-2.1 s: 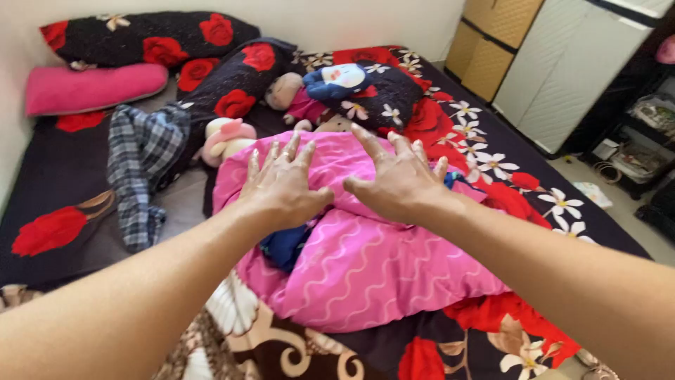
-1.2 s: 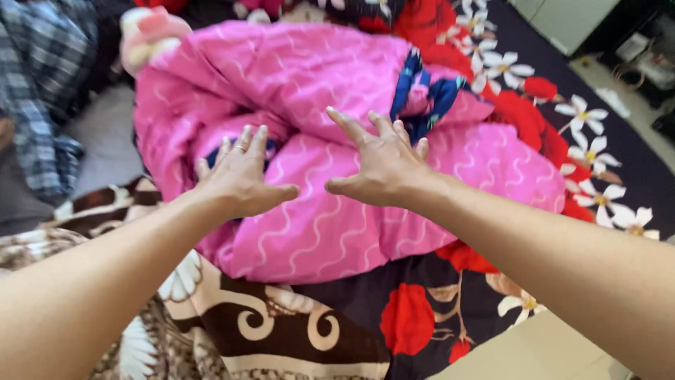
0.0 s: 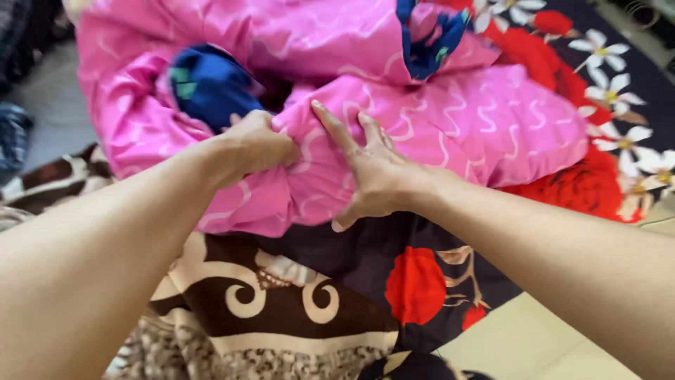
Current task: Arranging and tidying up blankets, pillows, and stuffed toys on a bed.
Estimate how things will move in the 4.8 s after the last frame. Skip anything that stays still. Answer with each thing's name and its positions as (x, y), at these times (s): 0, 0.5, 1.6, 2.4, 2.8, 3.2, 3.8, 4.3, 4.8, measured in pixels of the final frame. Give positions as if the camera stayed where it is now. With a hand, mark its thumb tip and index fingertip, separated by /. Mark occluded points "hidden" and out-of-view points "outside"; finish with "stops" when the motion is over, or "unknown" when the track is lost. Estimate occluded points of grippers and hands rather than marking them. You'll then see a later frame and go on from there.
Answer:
pink wavy-patterned comforter: (306, 121) (358, 165) (464, 357) outside (403, 310) (403, 310) (403, 310) (401, 320) outside
left hand: (294, 159)/(276, 133) (324, 215)/(324, 204) outside unknown
right hand: (340, 231)/(317, 103) (374, 236)/(340, 151) unknown

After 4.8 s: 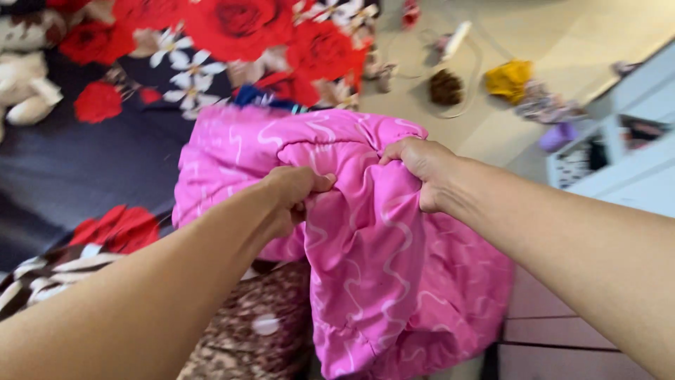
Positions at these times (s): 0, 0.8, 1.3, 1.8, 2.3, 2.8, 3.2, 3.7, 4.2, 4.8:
pink wavy-patterned comforter: (353, 222) (400, 225) stops
brown patterned fleece blanket: (243, 327) (243, 327) (243, 327) (243, 327) (243, 327) (55, 361) (100, 336) (194, 283) (390, 206) (474, 183)
left hand: (334, 180)/(328, 186) (331, 131)/(295, 139) outside outside outside outside outside (137, 299)/(145, 273) (523, 149)/(504, 140) outside
right hand: (380, 162)/(374, 158) (383, 107)/(381, 61) outside outside (62, 370)/(30, 305) (120, 347)/(126, 327) (121, 322)/(113, 321) (194, 244)/(176, 215) (620, 101)/(572, 46) outside

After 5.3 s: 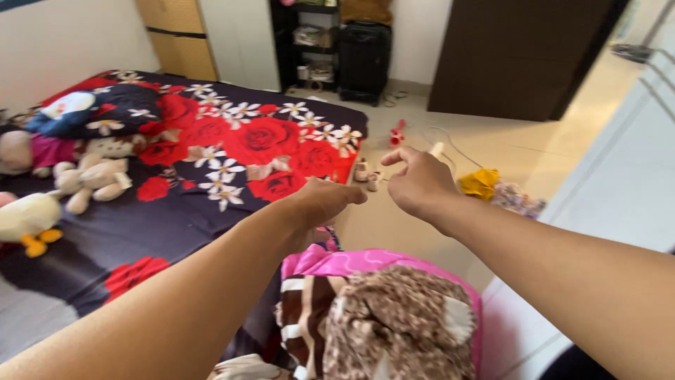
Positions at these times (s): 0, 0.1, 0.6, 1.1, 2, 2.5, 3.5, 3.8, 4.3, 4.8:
left hand: (365, 197)/(356, 198) (339, 199)/(328, 197) (156, 193)/(162, 199) outside outside outside outside outside outside outside
right hand: (396, 184)/(387, 166) (365, 183)/(365, 165) (173, 187)/(191, 157) outside outside outside outside outside outside/(8, 119) (21, 150)/(28, 134)

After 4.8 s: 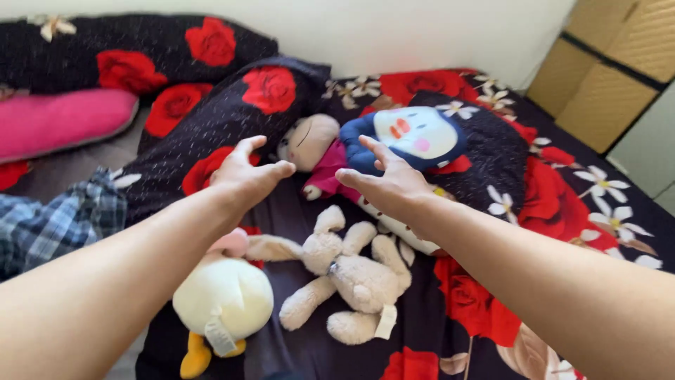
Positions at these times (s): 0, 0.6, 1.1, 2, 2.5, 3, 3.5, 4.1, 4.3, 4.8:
cream duck plush with pink ring: (221, 290) (221, 290) (248, 286) (297, 257) (295, 259) (292, 262) (363, 224) (521, 313) outside outside
beige bunny plush: (353, 277) (353, 277) (353, 277) (353, 277) (356, 253) (324, 232) (426, 232) outside outside hidden
left hand: (289, 170)/(259, 139) (258, 255)/(269, 208) (252, 275)/(268, 249) (314, 243)/(323, 226) (308, 241)/(319, 224) (301, 231)/(310, 220) (389, 192)/(377, 187) (596, 281)/(580, 251) outside outside
right hand: (340, 176)/(367, 136) (287, 210)/(318, 188) (307, 235)/(333, 223) (324, 267)/(338, 258) (340, 285)/(333, 286) (340, 241)/(341, 237) (427, 214)/(437, 206) outside outside unknown

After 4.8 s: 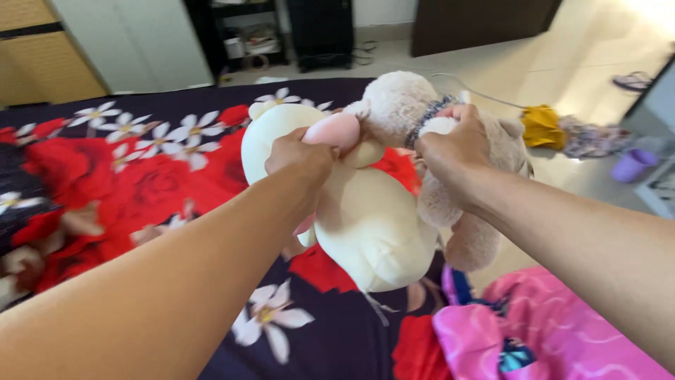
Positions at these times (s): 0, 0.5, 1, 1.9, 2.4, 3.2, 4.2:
cream duck plush with pink ring: (348, 201) (442, 176) (499, 193) (547, 240) (547, 240) hidden hidden
beige bunny plush: (459, 153) (566, 125) (623, 137) hidden hidden hidden hidden
left hand: (332, 151)/(311, 129) (452, 92)/(427, 81) (546, 91)/(524, 96) (532, 113)/(483, 113) (353, 70)/(312, 74) outside outside
right hand: (426, 143)/(440, 117) (542, 106)/(548, 86) (589, 157)/(602, 123) (546, 177)/(577, 131) (382, 107)/(403, 66) outside outside

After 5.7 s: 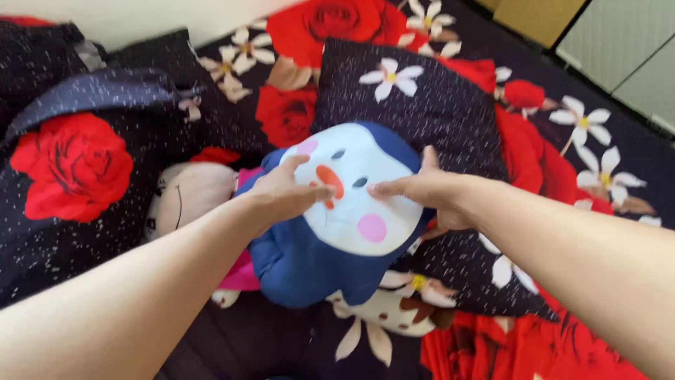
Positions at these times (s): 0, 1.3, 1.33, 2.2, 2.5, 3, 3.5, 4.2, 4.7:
blue penguin plush: (337, 211) (311, 130) (317, 134) (343, 153) (354, 157) (409, 102) (488, 17) (569, 102) outside
cow plush in pink shirt: (243, 259) (243, 259) (243, 259) (278, 244) (283, 238) (295, 170) (307, 29) (380, 56) outside
left hand: (331, 197)/(299, 157) (224, 167)/(238, 159) (231, 171)/(241, 162) (249, 198)/(231, 171) (259, 184)/(246, 165) (291, 70)/(300, 58) outside (446, 1)/outside outside
right hand: (371, 190)/(438, 154) (329, 120)/(377, 114) (332, 125)/(381, 117) (363, 150)/(419, 147) (376, 149)/(430, 155) (451, 87)/(444, 92) outside (673, 88)/(644, 102) outside

